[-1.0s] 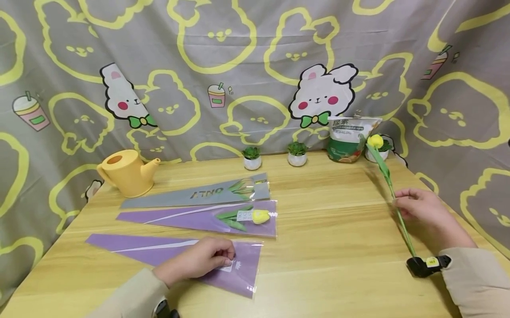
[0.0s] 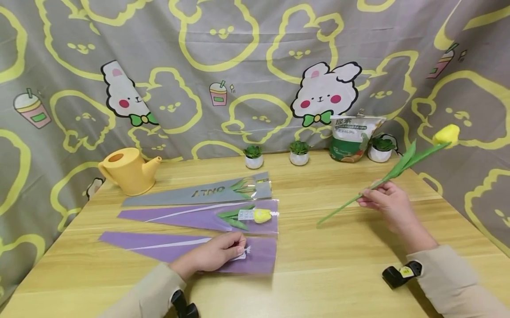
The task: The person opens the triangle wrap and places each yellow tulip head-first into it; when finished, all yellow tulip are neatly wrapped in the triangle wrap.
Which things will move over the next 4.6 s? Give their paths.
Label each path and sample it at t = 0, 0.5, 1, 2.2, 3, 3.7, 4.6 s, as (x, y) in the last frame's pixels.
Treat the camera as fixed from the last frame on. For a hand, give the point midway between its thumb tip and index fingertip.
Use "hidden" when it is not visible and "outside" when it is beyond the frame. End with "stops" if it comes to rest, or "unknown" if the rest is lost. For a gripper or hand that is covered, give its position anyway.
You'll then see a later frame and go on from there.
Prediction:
yellow tulip with green stem: (388, 178) (357, 198) (324, 219) (300, 234) (298, 239) (302, 240) (281, 244)
left hand: (243, 252) (247, 249) (247, 249) (257, 253) (257, 253) (259, 251) (261, 247)
right hand: (369, 191) (337, 211) (303, 232) (290, 249) (312, 224) (323, 237) (300, 245)

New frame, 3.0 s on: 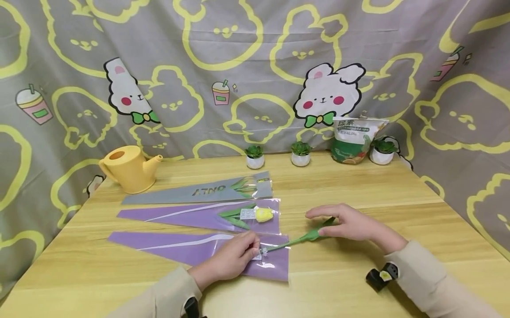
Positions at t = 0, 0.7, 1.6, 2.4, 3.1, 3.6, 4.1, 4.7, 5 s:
yellow tulip with green stem: (300, 240) (303, 242) (282, 246) (271, 250) (269, 253) (269, 252) (268, 249) (265, 246) (264, 247)
right hand: (313, 225) (325, 239) (301, 247) (286, 250) (304, 246) (305, 251) (304, 249) (293, 248) (287, 250)

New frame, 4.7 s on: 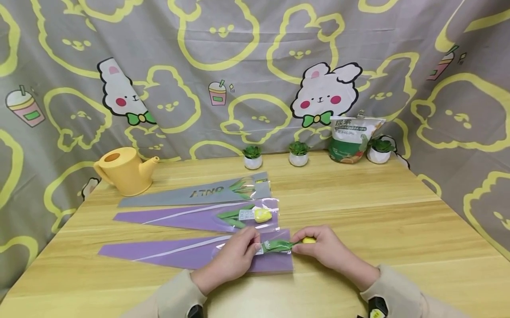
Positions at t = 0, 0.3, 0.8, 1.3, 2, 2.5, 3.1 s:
yellow tulip with green stem: (264, 247) (263, 248) (261, 253) (261, 255) (258, 256) (258, 257) hidden
right hand: (292, 249) (286, 251) (274, 255) (275, 255) (298, 252) (298, 252) unknown

